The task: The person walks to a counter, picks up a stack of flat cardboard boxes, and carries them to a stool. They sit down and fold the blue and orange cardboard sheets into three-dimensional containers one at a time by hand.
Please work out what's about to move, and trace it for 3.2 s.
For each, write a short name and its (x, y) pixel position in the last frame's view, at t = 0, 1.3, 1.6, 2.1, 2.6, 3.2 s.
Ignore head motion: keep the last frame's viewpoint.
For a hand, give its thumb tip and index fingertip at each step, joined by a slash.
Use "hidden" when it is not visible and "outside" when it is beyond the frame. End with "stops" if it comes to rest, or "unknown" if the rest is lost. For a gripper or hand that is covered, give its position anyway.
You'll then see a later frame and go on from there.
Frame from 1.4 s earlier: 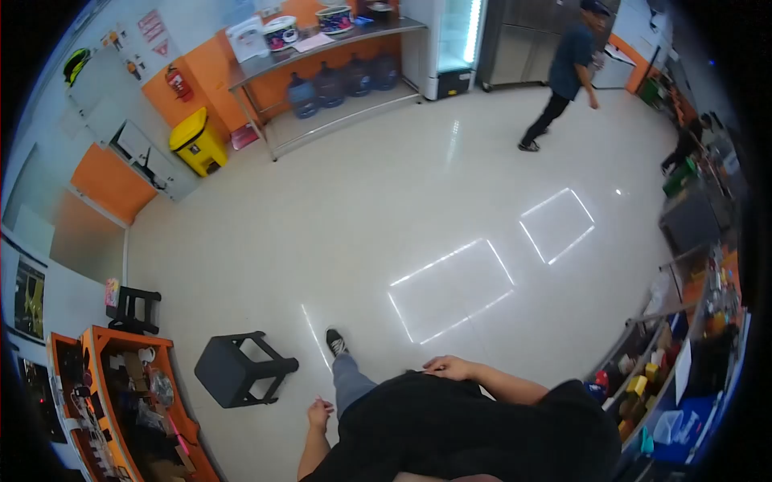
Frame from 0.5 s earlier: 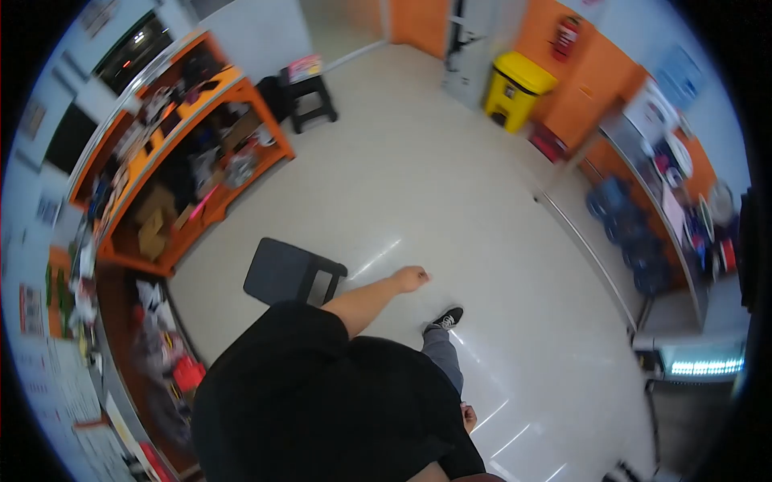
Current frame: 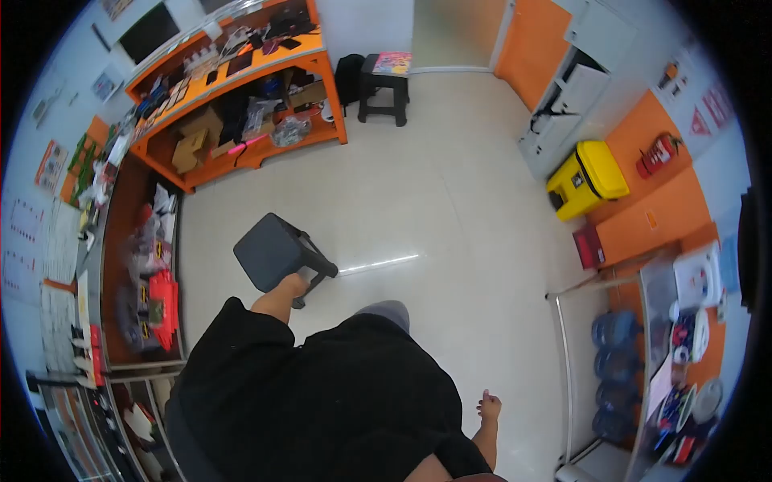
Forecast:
left hand: (312, 288)/(301, 289) (484, 410)/(485, 418) (462, 387)/(462, 387) (361, 428)/(366, 428) (390, 405)/(403, 404) (299, 423)/(308, 423)
right hand: (484, 391)/(482, 400) (471, 203)/(484, 196) (374, 284)/(373, 280) (401, 248)/(394, 244) (256, 287)/(259, 282) (196, 347)/(205, 339)

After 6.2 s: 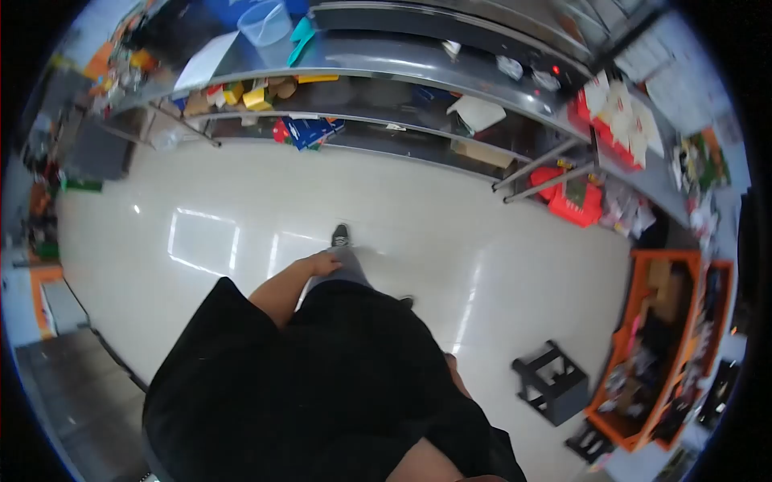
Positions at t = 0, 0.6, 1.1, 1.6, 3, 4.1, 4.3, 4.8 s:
stack of flat blue and orange cardboard boxes: (312, 131) (312, 131) (312, 131) (322, 123) (306, 250) (523, 455) (525, 473) (547, 471)
left hand: (341, 268)/(338, 264) (313, 250)/(306, 252) (331, 232)/(320, 248) (331, 231)/(322, 244) (327, 217)/(331, 237) (525, 448)/(531, 449) (532, 471)/(531, 476) (559, 477)/outside
right hand: (434, 356)/(437, 360) (394, 170)/(403, 177) (334, 132)/(342, 140) (343, 115)/(340, 120) (252, 229)/(256, 222) (411, 481)/(393, 478) outside outside

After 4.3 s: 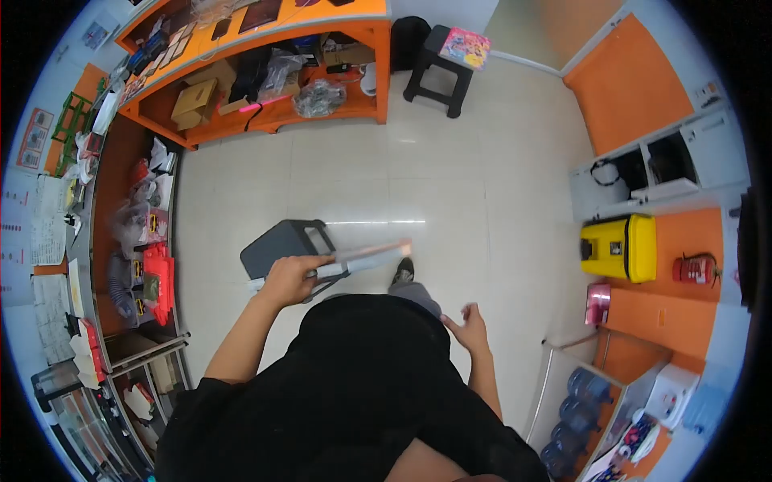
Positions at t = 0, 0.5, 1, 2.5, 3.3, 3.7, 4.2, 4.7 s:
stack of flat blue and orange cardboard boxes: (344, 263) (374, 146) (407, 96) (546, 66) (534, 58) (544, 61) (567, 27) (535, 29)
colorful pink cartoon book: (466, 47) (466, 47) (466, 47) (477, 14) (420, 111) (416, 168) stops
left hand: (314, 282)/(332, 263) (353, 153)/(375, 137) (392, 94)/(371, 77) (466, 18)/(459, 19) (447, 117)/(435, 123) (468, 158)/(460, 166) (527, 78)/(520, 85) (526, 27)/(518, 22)
right hand: (443, 320)/(463, 314) (441, 164)/(421, 146) (446, 88)/(443, 94) (567, 70)/(565, 72) (560, 63)/(558, 61) (565, 63)/(563, 64) (588, 27)/(585, 29) (558, 42)/(556, 43)

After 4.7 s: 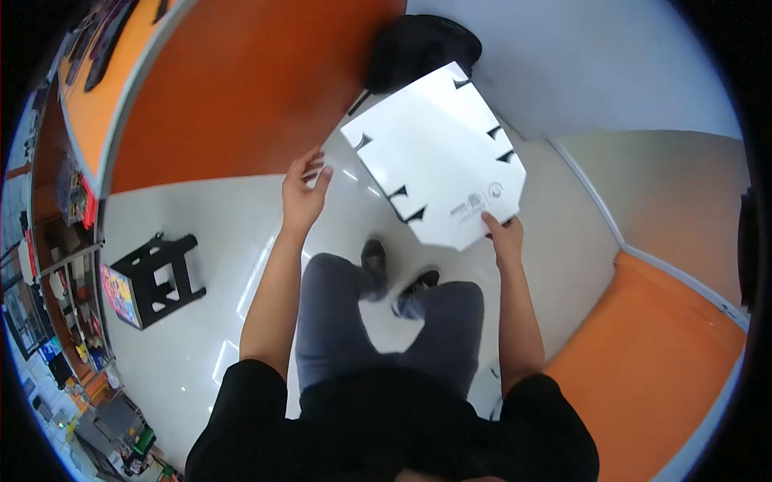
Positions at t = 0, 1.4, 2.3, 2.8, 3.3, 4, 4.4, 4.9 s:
stack of flat blue and orange cardboard boxes: (437, 157) (440, 186) (427, 197) (435, 196) (434, 195) (438, 195) (438, 190) (433, 196)
left hand: (328, 171)/(317, 148) (342, 165)/(338, 152) (371, 178)/(365, 176) (378, 175)/(367, 173) (373, 182)/(364, 179) (380, 168)/(373, 162) (379, 162)/(373, 153) (365, 181)/(358, 169)
right hand: (485, 218)/(494, 211) (533, 223)/(529, 210) (410, 138)/(421, 123) stops

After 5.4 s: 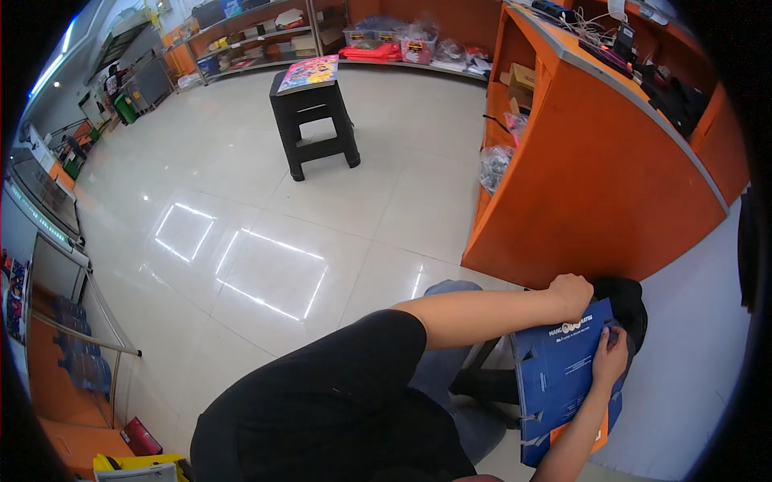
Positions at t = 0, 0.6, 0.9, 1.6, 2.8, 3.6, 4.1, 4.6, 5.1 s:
left hand: (571, 313)/(572, 304) (563, 319)/(569, 318) (563, 307)/(565, 303) (569, 313)/(561, 313) (571, 314)/(564, 312) (567, 315)/(564, 309) (569, 318)/(565, 308) (571, 300)/(555, 309) (547, 325)/(553, 328)

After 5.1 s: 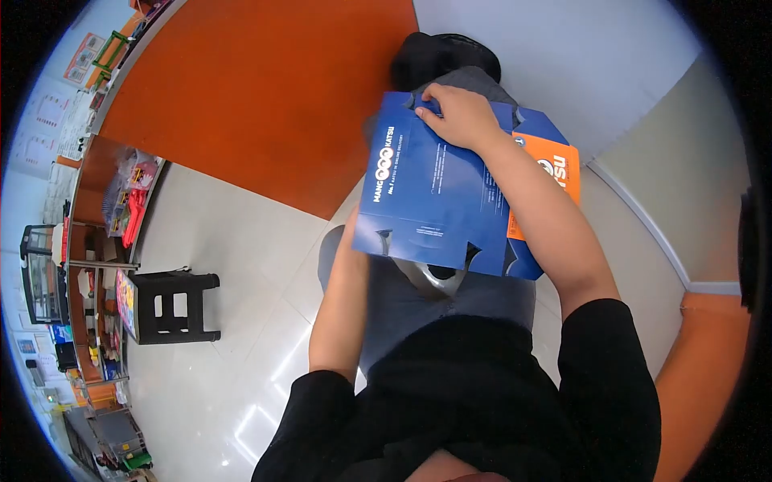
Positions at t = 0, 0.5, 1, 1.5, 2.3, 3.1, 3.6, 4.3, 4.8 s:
stack of flat blue and orange cardboard boxes: (461, 187) (457, 187) (445, 190) (434, 194) (438, 199) (433, 204) (448, 200) (450, 199) (462, 205)
left hand: (384, 185)/(396, 173) (353, 173)/(362, 176) (361, 178)/(378, 174) (388, 204)/(380, 196) (407, 223)/(385, 191) (360, 201)/(365, 188) (394, 206)/(403, 205) (408, 235)/(415, 232) (284, 241)/(283, 235)
right hand: (422, 111)/(430, 99) (420, 112)/(430, 100) (416, 113)/(427, 101) (413, 105)/(424, 92) (422, 109)/(430, 91) (402, 130)/(423, 103) (399, 136)/(422, 110) stops

